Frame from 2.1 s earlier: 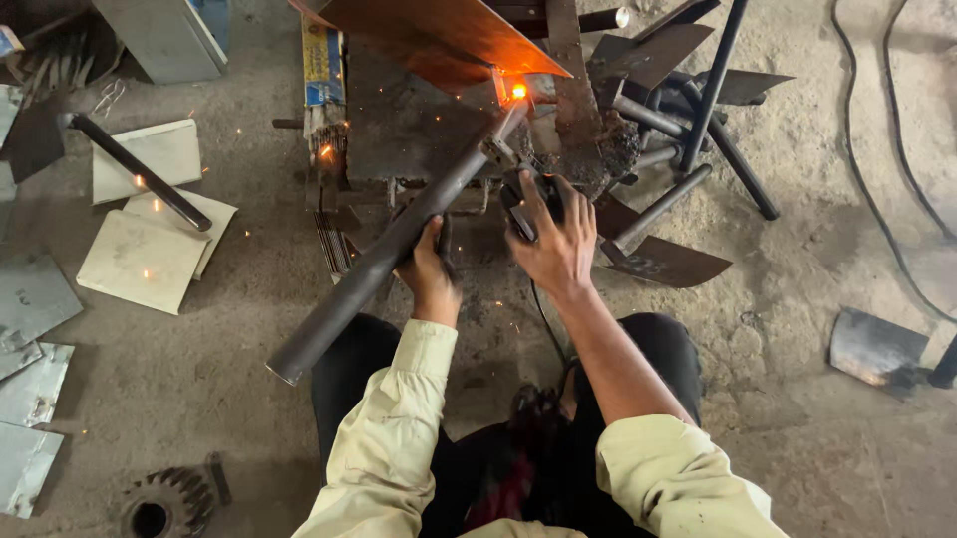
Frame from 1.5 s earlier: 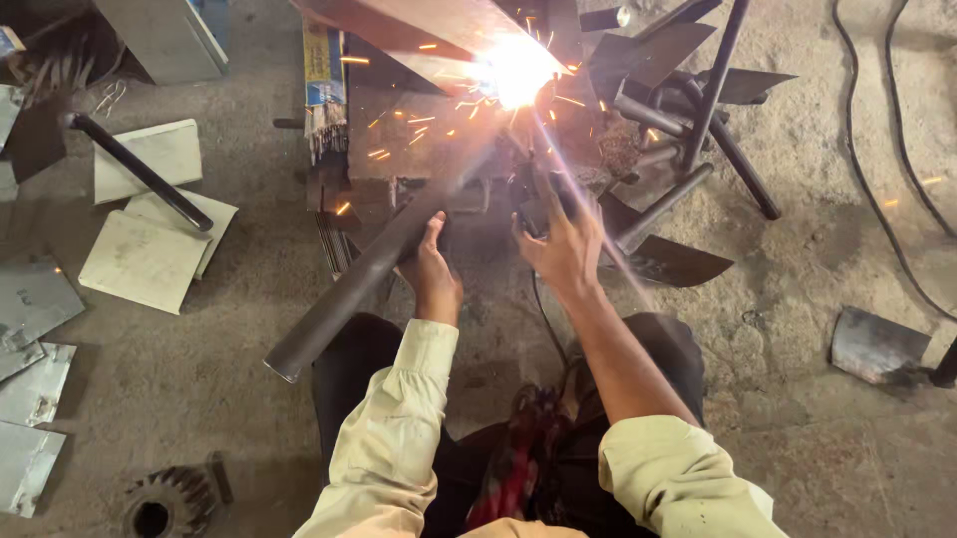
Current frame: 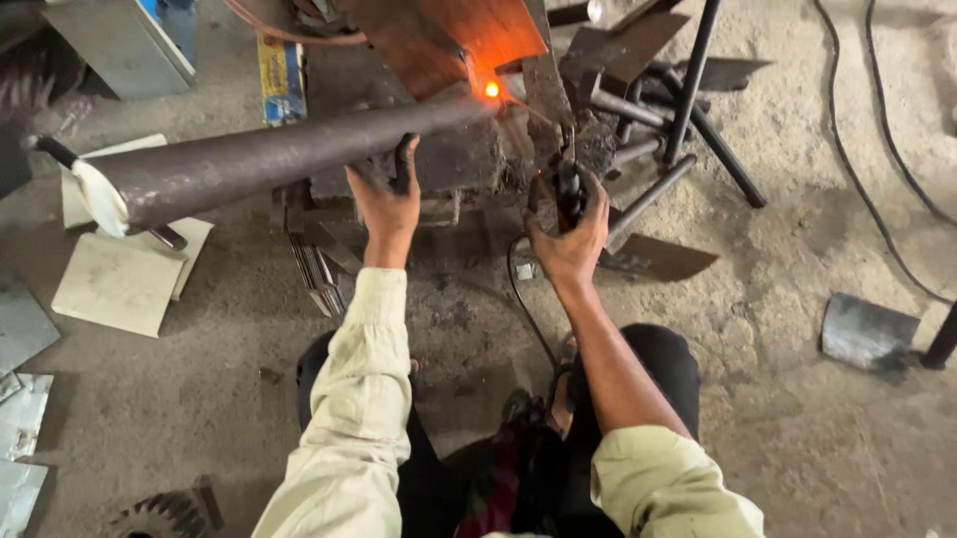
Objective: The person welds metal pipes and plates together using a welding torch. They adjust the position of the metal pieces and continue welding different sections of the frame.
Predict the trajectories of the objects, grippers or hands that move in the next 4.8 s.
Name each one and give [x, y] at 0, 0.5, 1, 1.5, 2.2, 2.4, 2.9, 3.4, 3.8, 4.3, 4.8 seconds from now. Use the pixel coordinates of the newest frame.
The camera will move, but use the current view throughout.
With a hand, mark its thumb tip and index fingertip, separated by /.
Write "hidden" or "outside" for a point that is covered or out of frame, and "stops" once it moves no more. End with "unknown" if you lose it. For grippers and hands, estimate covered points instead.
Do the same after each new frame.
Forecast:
steel pipe with rusty blade plate (hoe): [351, 138] [337, 132] [357, 129] [352, 123] [343, 120] [343, 118] [353, 107] [362, 89] [416, 70] [463, 87] [467, 91]
welding electrode holder with cable: [567, 182] [536, 203] [529, 214] [531, 218] [542, 218] [541, 219] [533, 229] [536, 226] [550, 236] [557, 247] [557, 249]
left hand: [415, 147]/[369, 127] [413, 139]/[381, 118] [415, 137]/[381, 112] [421, 134]/[388, 109] [421, 133]/[374, 101] [420, 131]/[373, 103] [427, 118]/[379, 93] [435, 106]/[398, 87] [446, 82]/[361, 48] [452, 55]/[364, 10] [456, 50]/[393, 6]
right hand: [531, 212]/[586, 168] [523, 222]/[563, 175] [504, 235]/[535, 203] [505, 236]/[538, 209] [504, 236]/[567, 205] [503, 234]/[562, 206] [501, 238]/[555, 214] [501, 240]/[548, 217] [513, 240]/[570, 216] [521, 266]/[577, 236] [522, 274]/[574, 239]

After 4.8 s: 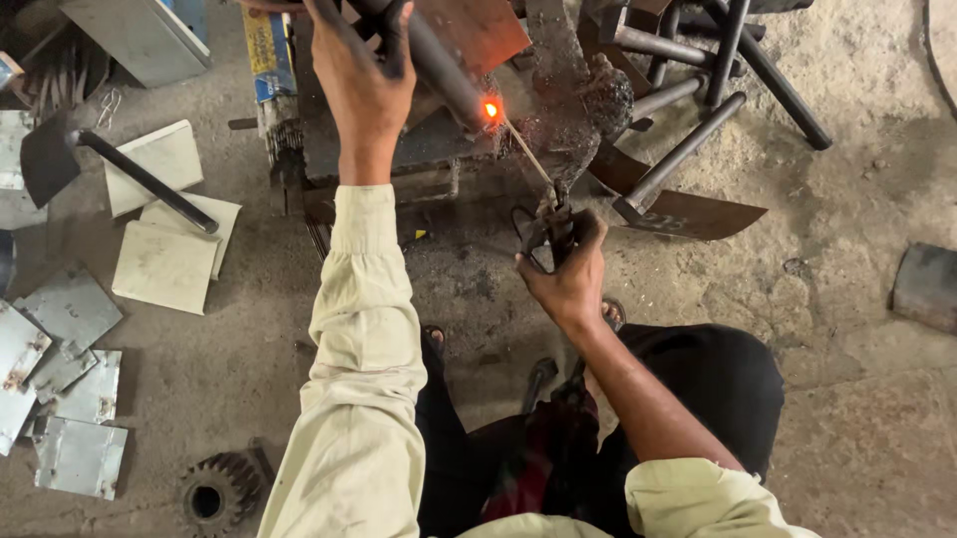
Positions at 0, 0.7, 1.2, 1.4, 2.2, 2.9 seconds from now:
welding electrode holder with cable: [556, 227] [549, 234] [530, 232] stops
left hand: [411, 8]/outside [403, 3]/outside [402, 5]/outside [399, 8]/outside [400, 10]/[370, 11] [401, 12]/[373, 15]
right hand: [520, 255]/[575, 215] [517, 260]/[551, 212] [519, 265]/[538, 224] [516, 260]/[538, 229] [520, 266]/[559, 216] [513, 261]/[555, 213]

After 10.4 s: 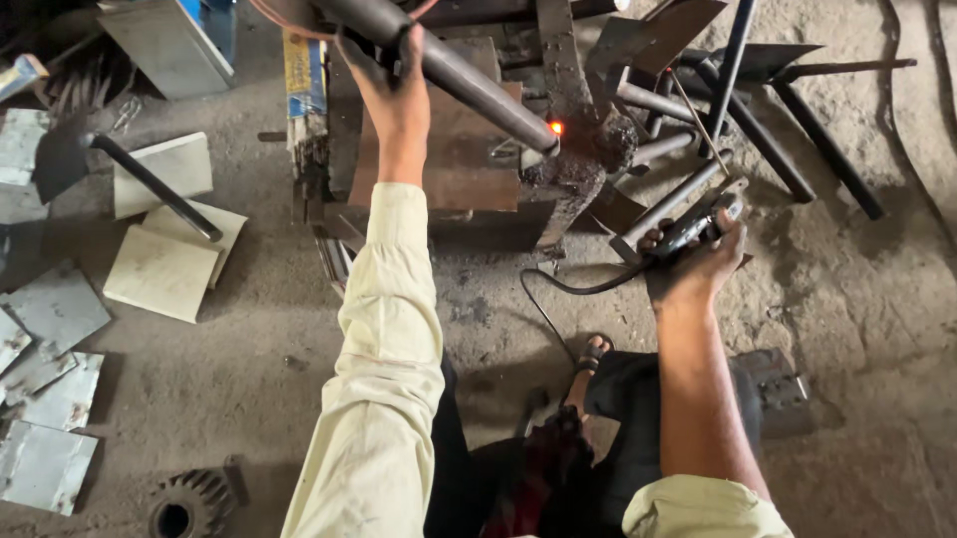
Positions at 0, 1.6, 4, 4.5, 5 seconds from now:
steel pipe with rusty blade plate (hoe): [456, 78] [436, 63] stops
welding electrode holder with cable: [692, 227] [303, 1] [536, 342] [533, 336] [538, 334]
left hand: [419, 41]/[344, 24] [317, 15]/[293, 12] [551, 350]/[551, 323] [547, 344]/[545, 311] [548, 342]/[548, 314]
right hand: [722, 215]/[690, 209] [571, 235]/[551, 220] unknown

